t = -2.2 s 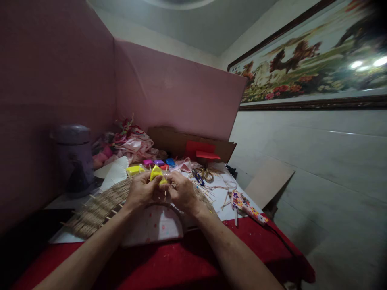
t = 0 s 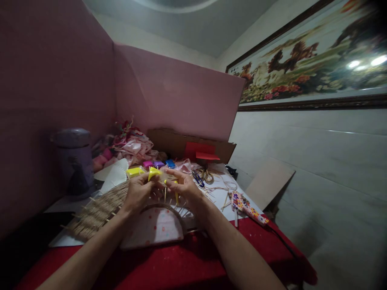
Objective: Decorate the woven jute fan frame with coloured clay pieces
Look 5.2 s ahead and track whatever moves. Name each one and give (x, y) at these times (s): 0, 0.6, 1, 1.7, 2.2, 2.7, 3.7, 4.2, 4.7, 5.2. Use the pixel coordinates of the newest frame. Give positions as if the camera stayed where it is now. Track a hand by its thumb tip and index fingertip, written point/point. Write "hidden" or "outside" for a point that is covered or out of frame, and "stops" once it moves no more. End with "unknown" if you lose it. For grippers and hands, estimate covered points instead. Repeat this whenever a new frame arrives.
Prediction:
clear plastic packet of yellow clay: (154, 173) (152, 174) (150, 174) (148, 173) (151, 174) (150, 173) (151, 180) (154, 191) (157, 193) (157, 194)
small piece of yellow clay: (176, 182) (180, 179) (177, 184) (173, 188) (172, 190) (179, 184) (180, 180) stops
left hand: (163, 176)/(161, 180) (158, 172)/(156, 172) (158, 173)/(156, 173) (158, 171)/(156, 175) (159, 173)/(161, 178) (155, 173)/(153, 170) (160, 177)/(152, 172) (164, 178)/(159, 180) (163, 178)/(162, 181) (165, 179)/(164, 183)
right hand: (166, 182)/(162, 170) (169, 177)/(171, 175) (166, 185)/(160, 178) (163, 193)/(153, 180) (163, 194)/(155, 179) (175, 169)/(171, 175) (168, 179)/(169, 183) stops

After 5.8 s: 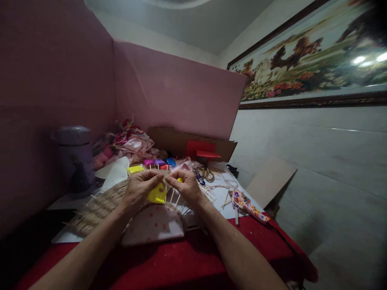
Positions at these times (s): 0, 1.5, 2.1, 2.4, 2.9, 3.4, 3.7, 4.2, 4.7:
clear plastic packet of yellow clay: (157, 192) (158, 192) (159, 191) (128, 155) (131, 169) stops
small piece of yellow clay: (180, 180) (182, 179) (182, 178) (182, 170) (166, 174) (148, 167) hidden hidden hidden
left hand: (165, 176)/(163, 178) (162, 175)/(160, 179) (164, 174)/(163, 176) (125, 149)/(124, 148) (172, 165)/(175, 170) (151, 164)/(150, 165) (152, 165)/(154, 166) (161, 171)/(161, 165) (170, 171)/(180, 163)
right hand: (167, 178)/(169, 182) (169, 177)/(172, 183) (169, 175)/(171, 178) (174, 170)/(176, 165) (169, 176)/(165, 161) (193, 162)/(188, 159) (190, 161)/(187, 161) (194, 163)/(183, 162) (176, 173)/(171, 154)

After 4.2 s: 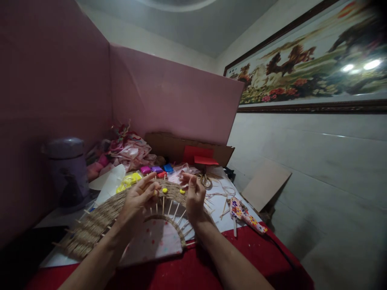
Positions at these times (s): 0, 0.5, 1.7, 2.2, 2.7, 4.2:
left hand: (159, 186)/(159, 178) (169, 186)/(179, 176) (163, 191)/(160, 190) (164, 191)/(160, 186) (164, 193)/(159, 193) (155, 189)/(154, 187)
right hand: (193, 177)/(181, 175) (175, 190)/(170, 169) (164, 197)/(161, 193) (165, 196)/(163, 190) (165, 198)/(162, 196) (170, 188)/(171, 190)

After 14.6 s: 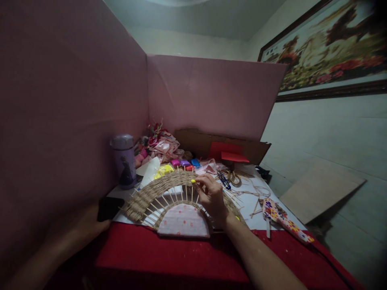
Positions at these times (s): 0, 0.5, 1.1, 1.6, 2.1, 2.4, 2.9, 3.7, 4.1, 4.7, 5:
small piece of yellow clay: (193, 181) (194, 181) (193, 181) (206, 179) (198, 179) (194, 179) (204, 166) (181, 170) (182, 168) (181, 171) (180, 171)
right hand: (195, 184)/(193, 184) (196, 184)/(193, 184) (196, 183)/(193, 184) (203, 181)/(199, 179) (199, 180)/(196, 179) (195, 183)/(194, 180) (204, 167)/(205, 167) (184, 172)/(182, 171) (185, 170)/(182, 168) (184, 172)/(180, 172) (184, 174)/(180, 174)

